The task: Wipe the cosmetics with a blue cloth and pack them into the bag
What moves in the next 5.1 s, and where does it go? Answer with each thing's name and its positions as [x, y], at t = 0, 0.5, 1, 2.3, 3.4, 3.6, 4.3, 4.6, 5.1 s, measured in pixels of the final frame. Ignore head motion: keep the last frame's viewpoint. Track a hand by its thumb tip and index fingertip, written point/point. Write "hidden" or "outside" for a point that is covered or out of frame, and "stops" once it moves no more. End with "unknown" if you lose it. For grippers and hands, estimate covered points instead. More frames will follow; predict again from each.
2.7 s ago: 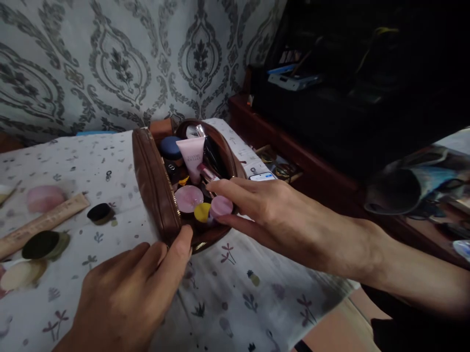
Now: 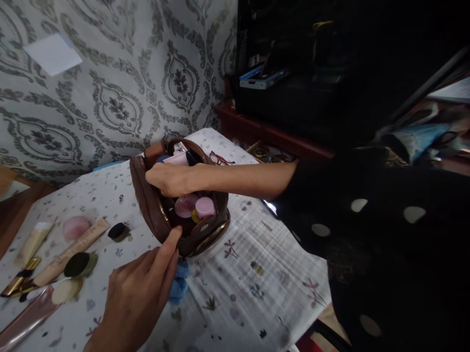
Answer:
blue cloth: [178, 282] [178, 282] [178, 282] [124, 267] [17, 309] [9, 304] [94, 245] [82, 237] hidden
gold cosmetic tube: [21, 278] [21, 278] [21, 278] [21, 278] [15, 268] [14, 266] [114, 245] [102, 245] [102, 245]
left hand: [174, 253]/[180, 228] [173, 255]/[180, 227] [173, 255]/[180, 227] [115, 280]/[118, 269] [31, 277]/[26, 286] [21, 278]/[24, 283] [98, 262]/[103, 246] [83, 250]/[94, 230] [86, 235]/[101, 219]

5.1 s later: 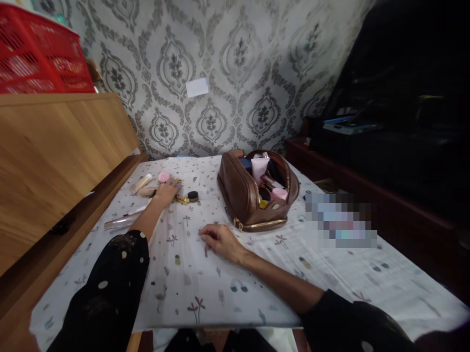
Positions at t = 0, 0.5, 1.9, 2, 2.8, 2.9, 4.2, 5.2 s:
blue cloth: hidden hidden [183, 229] [183, 229] [181, 230] [181, 230] [200, 233] [195, 231]
gold cosmetic tube: [182, 199] [183, 201] [201, 223] [201, 223] [199, 227] [199, 227] [208, 228] [201, 236]
left hand: [174, 190]/[183, 184] [175, 204]/[182, 197] [192, 218]/[197, 216] [193, 218]/[197, 218] [191, 215]/[193, 223] [192, 215]/[194, 223] [211, 249]/[207, 227] [196, 232]/[198, 233]
right hand: [203, 237]/[197, 238] [203, 236]/[199, 239] [205, 228]/[201, 223] [205, 229]/[201, 224] [204, 228]/[201, 222] [202, 230]/[201, 223] [206, 217]/[209, 220] [203, 220]/[211, 223]

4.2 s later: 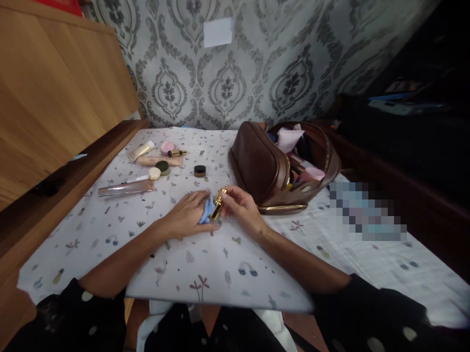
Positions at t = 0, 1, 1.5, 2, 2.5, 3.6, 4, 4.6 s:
gold cosmetic tube: [217, 205] [209, 213] [210, 216] [217, 203] [217, 208] [216, 207] [215, 211] [221, 207]
left hand: [219, 228]/[214, 205] [204, 208]/[206, 210] [212, 215]/[216, 201] [212, 218]/[203, 214] [216, 222]/[215, 206] [214, 222]/[208, 214] [217, 224]/[219, 206] [215, 213]/[216, 199]
right hand: [219, 193]/[220, 196] [215, 196]/[222, 200] [218, 197]/[214, 198] [223, 191]/[220, 193] [222, 193]/[221, 193] [220, 193]/[218, 192] [221, 193]/[224, 198] [231, 187]/[229, 193]

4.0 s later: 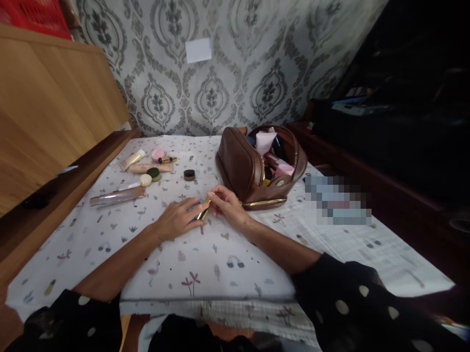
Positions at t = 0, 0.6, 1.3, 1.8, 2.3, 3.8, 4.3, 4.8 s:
blue cloth: [195, 212] [192, 209] [239, 147] [234, 155] stops
gold cosmetic tube: [203, 210] [207, 206] [271, 213] [307, 121] [247, 131] hidden hidden hidden
left hand: [205, 223]/[207, 205] [202, 211]/[203, 199] [245, 154]/[255, 152] [236, 160]/[253, 152] [237, 161]/[252, 152] [238, 165]/[252, 153] stops
right hand: [207, 192]/[211, 197] [214, 186]/[214, 193] [268, 206]/[267, 207] [322, 112]/[326, 112] [249, 127]/[245, 125] unknown

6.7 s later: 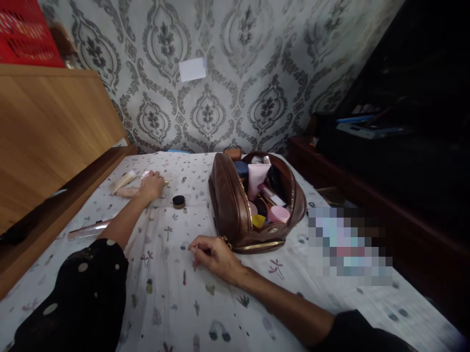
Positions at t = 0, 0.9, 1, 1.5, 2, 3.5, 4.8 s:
blue cloth: hidden [173, 260] [171, 259] [167, 253] [160, 252] [164, 253] [170, 254]
gold bottle with black collar: [164, 181] [183, 239] [182, 239] [179, 245] [176, 251] [184, 247] [186, 247]
left hand: [163, 189]/[162, 186] [187, 240]/[183, 233] [184, 240]/[179, 238] [178, 234]/[181, 222] [164, 223]/[174, 229] [177, 231]/[179, 234] [182, 236]/[183, 233]
right hand: [191, 249]/[189, 256] [179, 262]/[186, 243] [178, 261]/[187, 245] [177, 258]/[188, 250] [180, 253]/[184, 252] [183, 258]/[188, 247] [185, 257]/[190, 255]

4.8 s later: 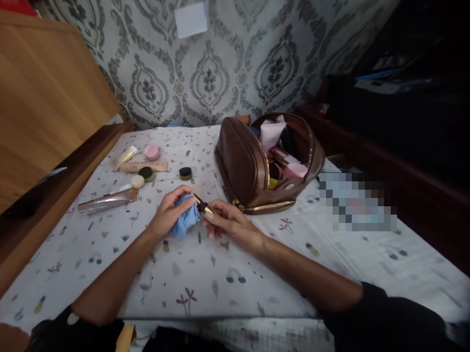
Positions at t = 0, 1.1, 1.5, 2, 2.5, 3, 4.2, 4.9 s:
blue cloth: [186, 216] [187, 219] [187, 221] [185, 221] [187, 222] [189, 219] [272, 219] [247, 167]
gold bottle with black collar: [203, 206] [205, 210] [205, 214] [204, 218] [205, 217] [212, 205] [330, 209] [444, 124]
left hand: [197, 198]/[197, 198] [200, 197]/[201, 202] [199, 200]/[200, 201] [199, 200]/[198, 205] [205, 207]/[207, 200] [207, 209]/[205, 207] [300, 188]/[271, 188] [265, 155]/[261, 154]
right hand: [204, 213]/[206, 216] [201, 219]/[206, 217] [204, 215]/[200, 223] [200, 223]/[199, 219] [202, 222]/[199, 215] [213, 201]/[211, 197] [390, 223]/[365, 200] [464, 129]/[449, 115]

